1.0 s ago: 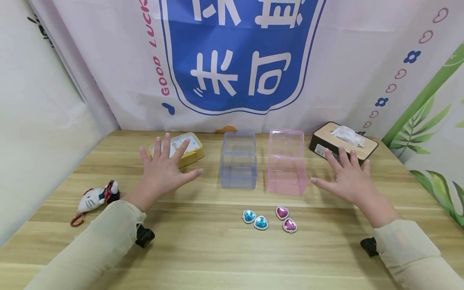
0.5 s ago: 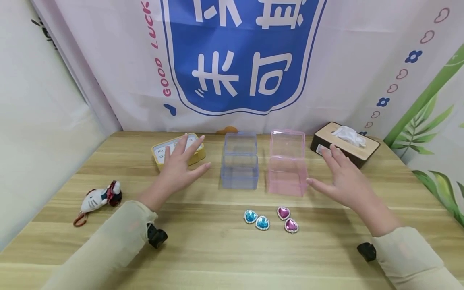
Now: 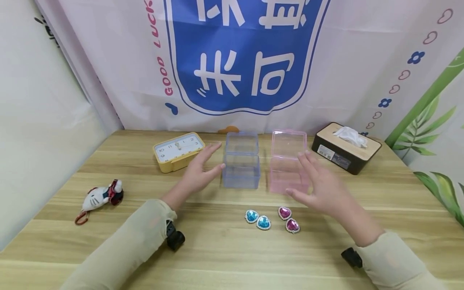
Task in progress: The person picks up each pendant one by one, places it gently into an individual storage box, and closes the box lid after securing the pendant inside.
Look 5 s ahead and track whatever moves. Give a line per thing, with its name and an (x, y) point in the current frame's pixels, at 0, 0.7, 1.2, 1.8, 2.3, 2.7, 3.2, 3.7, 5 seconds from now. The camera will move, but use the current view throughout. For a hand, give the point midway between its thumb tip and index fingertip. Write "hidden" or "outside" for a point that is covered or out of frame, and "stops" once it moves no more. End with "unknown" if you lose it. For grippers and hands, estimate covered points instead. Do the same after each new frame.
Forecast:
blue heart pendant: (252, 216) (252, 216) (252, 216) (252, 216) (251, 216) (251, 215) (253, 214) (254, 210) (253, 195)
left hand: (216, 153) (220, 157) (222, 159) (223, 161) stops
right hand: (287, 171) (258, 187) (245, 203) (243, 209) (242, 213) (240, 215) (242, 215) (246, 210) (247, 192)

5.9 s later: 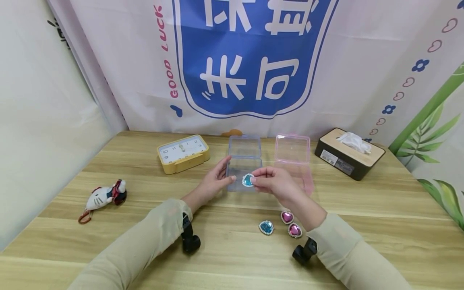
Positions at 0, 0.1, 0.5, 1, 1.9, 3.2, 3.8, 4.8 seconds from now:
blue heart pendant: (249, 180) (247, 178) (244, 170) (241, 169) (236, 174) stops
right hand: (245, 178) (244, 176) (240, 169) (237, 168) (238, 170) (259, 195) (259, 219) (258, 230)

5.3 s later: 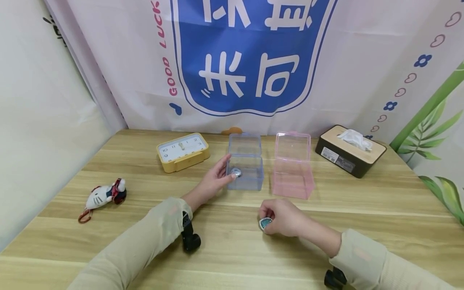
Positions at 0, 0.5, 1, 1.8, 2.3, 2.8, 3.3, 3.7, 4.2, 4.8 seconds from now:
blue heart pendant: (265, 224) (265, 218) (259, 205) (258, 180) (257, 171) (252, 169) (235, 181) stops
right hand: (260, 226) (258, 220) (252, 205) (251, 179) (250, 171) (246, 167) (246, 168) (250, 166) (261, 165) (283, 185)

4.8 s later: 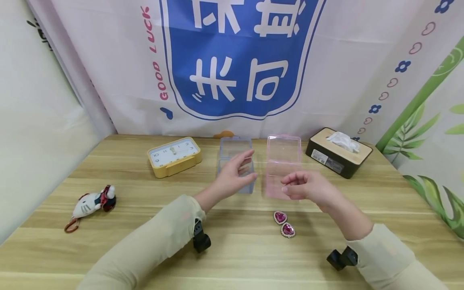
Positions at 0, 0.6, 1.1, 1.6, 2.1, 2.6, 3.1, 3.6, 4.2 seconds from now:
pink heart pendant: (280, 217) (280, 217) (280, 217) (280, 216) (282, 216) (284, 211) (288, 208) (291, 193) (290, 180)
left hand: (250, 162) (269, 168) (267, 172) stops
right hand: (275, 188) (277, 207) (271, 212) (271, 216) (274, 216) (277, 210) (281, 206) (285, 193) (285, 180)

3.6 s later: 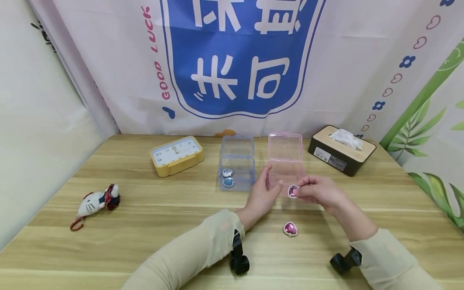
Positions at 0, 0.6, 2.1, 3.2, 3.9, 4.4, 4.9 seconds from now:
pink heart pendant: (294, 191) (292, 178) (283, 185) stops
right hand: (287, 191) (287, 178) (286, 168) (290, 190) (286, 213) (282, 223) (280, 227)

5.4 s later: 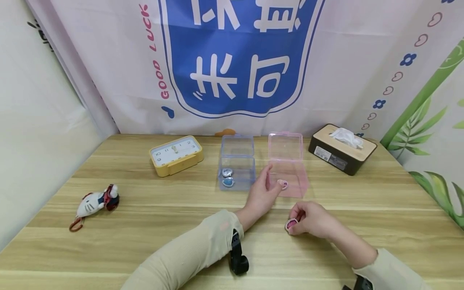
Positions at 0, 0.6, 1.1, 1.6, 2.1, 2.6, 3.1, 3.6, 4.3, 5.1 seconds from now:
pink heart pendant: (291, 226) (293, 220) (295, 213) (298, 202) (298, 190) (296, 180) (293, 176) (289, 174) (287, 175) (294, 189)
right hand: (284, 227) (284, 219) (290, 210) (292, 199) (293, 187) (294, 177) (290, 172) (286, 171) stops

